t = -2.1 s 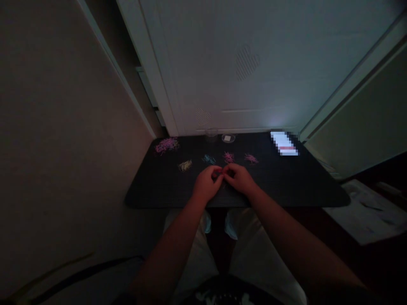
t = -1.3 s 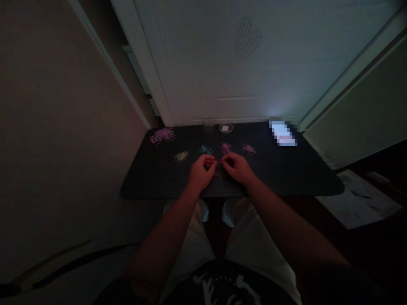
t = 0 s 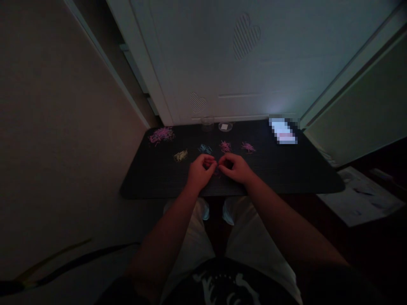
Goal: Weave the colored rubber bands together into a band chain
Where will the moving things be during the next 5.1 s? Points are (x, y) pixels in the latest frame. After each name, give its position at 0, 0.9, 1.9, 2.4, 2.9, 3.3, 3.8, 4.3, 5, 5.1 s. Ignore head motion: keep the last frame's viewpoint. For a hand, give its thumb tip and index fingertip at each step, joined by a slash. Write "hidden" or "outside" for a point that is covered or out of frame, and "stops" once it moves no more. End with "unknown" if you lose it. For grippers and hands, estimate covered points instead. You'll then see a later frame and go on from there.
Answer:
pink rubber band: (218, 164) (218, 162) (218, 161) (222, 156) (245, 150) (243, 153) (241, 149) hidden hidden hidden
left hand: (215, 164)/(214, 160) (215, 163)/(216, 162) (213, 161)/(215, 160) (211, 160)/(213, 161) (213, 160)/(214, 162) (213, 161)/(215, 162) (206, 157)/(210, 157) (208, 158)/(210, 156) (220, 169)/(219, 164) (220, 168)/(218, 164)
right hand: (220, 167)/(220, 166) (221, 166)/(221, 166) (222, 163)/(221, 165) (225, 159)/(224, 161) (247, 151)/(248, 147) (250, 150)/(246, 146) (246, 151)/(242, 147) (225, 168)/(221, 165) (223, 165)/(221, 165) (222, 164)/(220, 165)

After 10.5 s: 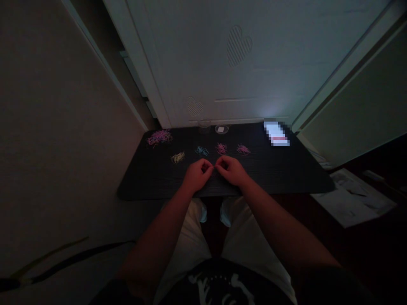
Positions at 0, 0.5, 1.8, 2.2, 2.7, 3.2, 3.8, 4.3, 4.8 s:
right hand: (217, 167)/(217, 168) (216, 168)/(214, 167) (216, 167)/(217, 166) (221, 160)/(223, 163) (217, 168)/(215, 164) (215, 170)/(214, 166) stops

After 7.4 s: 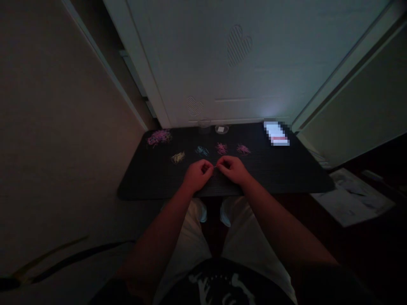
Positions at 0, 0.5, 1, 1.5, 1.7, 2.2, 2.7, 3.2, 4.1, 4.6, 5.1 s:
pink rubber band: (215, 166) (215, 166) (215, 165) (215, 166) (215, 166) (216, 166) (217, 164) (217, 166) (216, 166) (221, 157) (226, 155)
right hand: (218, 167)/(217, 168) (218, 167)/(217, 169) (218, 166)/(218, 168) (219, 169)/(219, 168) (218, 170)/(219, 168) (219, 168)/(219, 168) (220, 166)/(221, 167) (219, 168)/(219, 169) (219, 168)/(219, 169) (225, 160)/(224, 161) (230, 158)/(229, 159)

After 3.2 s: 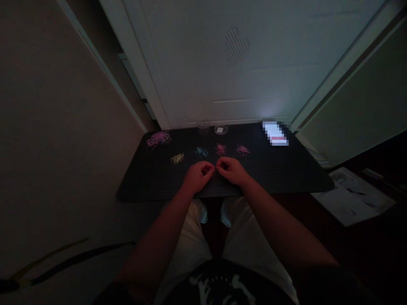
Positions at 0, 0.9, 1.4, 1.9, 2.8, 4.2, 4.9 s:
pink rubber band: (216, 167) (216, 167) (220, 158) (225, 156) (227, 155) hidden hidden
left hand: (214, 171)/(214, 170) (213, 170)/(213, 170) (208, 168)/(209, 165) (209, 169)/(208, 169) (212, 172)/(211, 173) (195, 161)/(200, 162) (196, 177)/(198, 175)
right hand: (218, 169)/(218, 170) (218, 169)/(218, 170) (224, 161)/(223, 162) (229, 159)/(229, 160) (232, 157)/(229, 155) (220, 173)/(220, 175) (220, 172)/(220, 174)

